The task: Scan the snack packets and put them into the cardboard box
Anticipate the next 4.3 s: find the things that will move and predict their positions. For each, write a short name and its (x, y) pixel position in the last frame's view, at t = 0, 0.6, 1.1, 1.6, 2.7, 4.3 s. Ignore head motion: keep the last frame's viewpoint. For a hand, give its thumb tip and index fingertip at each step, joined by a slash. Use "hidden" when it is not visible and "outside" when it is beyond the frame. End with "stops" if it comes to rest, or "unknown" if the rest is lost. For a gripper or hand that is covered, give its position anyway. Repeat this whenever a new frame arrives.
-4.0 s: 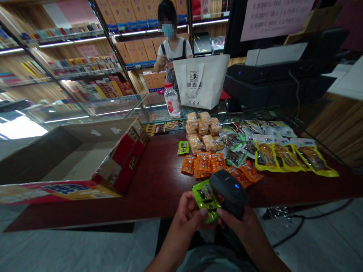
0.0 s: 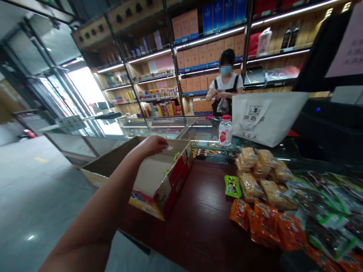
green snack packet: (177, 157) (178, 156) (173, 140) (235, 240) (261, 261) (234, 187)
left hand: (167, 149)/(168, 150) (181, 155)/(180, 152) (170, 139)/(170, 138) (228, 240)/(217, 237) outside/(249, 262) (241, 191)/(236, 191)

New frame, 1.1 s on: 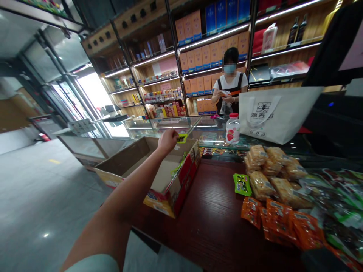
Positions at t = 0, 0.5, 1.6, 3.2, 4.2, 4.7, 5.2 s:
green snack packet: (181, 138) (250, 236) (278, 258) (244, 185) (248, 183) stops
left hand: (178, 137)/(178, 137) (243, 234)/(231, 232) (280, 271)/(265, 259) (251, 188)/(247, 188) unknown

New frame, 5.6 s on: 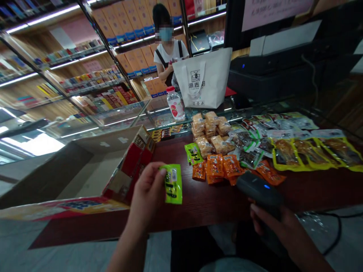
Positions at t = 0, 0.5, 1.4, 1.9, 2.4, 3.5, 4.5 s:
black barcode scanner: (261, 196) (244, 203) (263, 194) (212, 164) (210, 168) (227, 157) (231, 162)
green snack packet: (172, 184) (223, 238) (223, 209) (177, 155) (173, 156) (181, 153) (198, 163)
left hand: (167, 170)/(165, 170) (222, 212)/(223, 208) (216, 212)/(210, 214) (174, 159)/(170, 162) (169, 161)/(165, 166) (178, 147)/(178, 150) unknown
right hand: (251, 203)/(249, 210) (234, 222)/(236, 216) (244, 206)/(245, 201) (210, 174)/(214, 180) (208, 176)/(210, 184) (226, 161)/(221, 172) (230, 168)/(225, 183)

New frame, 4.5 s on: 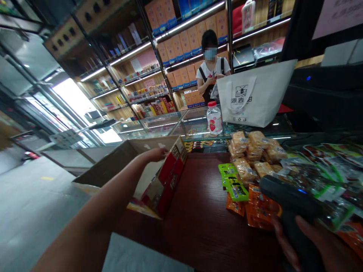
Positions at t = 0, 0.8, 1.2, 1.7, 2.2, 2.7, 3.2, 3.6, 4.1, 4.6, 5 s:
black barcode scanner: (290, 204) (286, 204) (282, 203) (282, 214) (290, 236) (285, 237) (292, 235) (303, 235) (319, 231) (277, 247) (275, 247)
green snack packet: hidden hidden (168, 142) (238, 229) outside outside outside (265, 260) (240, 215) (221, 196) (223, 197)
right hand: (289, 213)/(277, 230) (286, 218)/(274, 236) (283, 215)/(269, 229) (278, 230)/(272, 232) (281, 260)/(270, 241) (272, 266)/(267, 240) (276, 262)/(274, 240) (285, 258)/(281, 243) (295, 244)/(293, 245) (268, 264)/(273, 266) (267, 266)/(266, 258)

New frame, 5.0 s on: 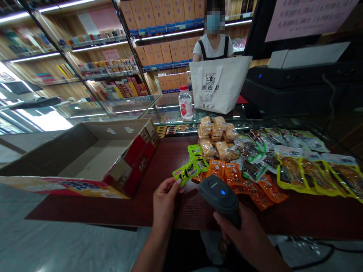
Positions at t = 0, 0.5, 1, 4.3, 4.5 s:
black barcode scanner: (220, 199) (226, 198) (240, 191) (239, 193) (245, 175)
green snack packet: (187, 172) (185, 164) (191, 147) (194, 148) (194, 148)
green snack packet: hidden hidden hidden (162, 149) (182, 153)
left hand: (183, 179)/(180, 179) (180, 169)/(176, 168) (191, 140)/(189, 141) (160, 154)/(152, 144) (180, 155)/(176, 148)
right hand: (213, 212)/(214, 209) (219, 209)/(223, 216) (237, 202)/(229, 208) (240, 201)/(227, 208) (237, 185)/(231, 193)

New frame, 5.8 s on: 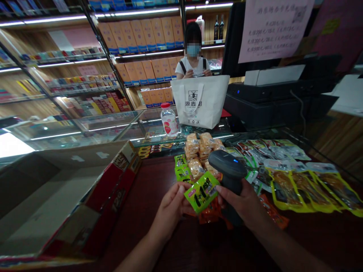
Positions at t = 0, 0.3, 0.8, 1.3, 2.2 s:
black barcode scanner: (229, 172) (229, 171) (210, 189) (211, 189) (218, 180)
green snack packet: (202, 192) (202, 189) (166, 168) (170, 168) (160, 169)
left hand: (184, 188)/(189, 190) (195, 196)/(190, 195) (160, 174)/(159, 174) (162, 175)/(160, 175) (161, 173)/(155, 177)
right hand: (215, 184)/(219, 185) (215, 183)/(219, 183) (207, 200)/(211, 211) (206, 203)/(212, 210) (212, 187)/(215, 201)

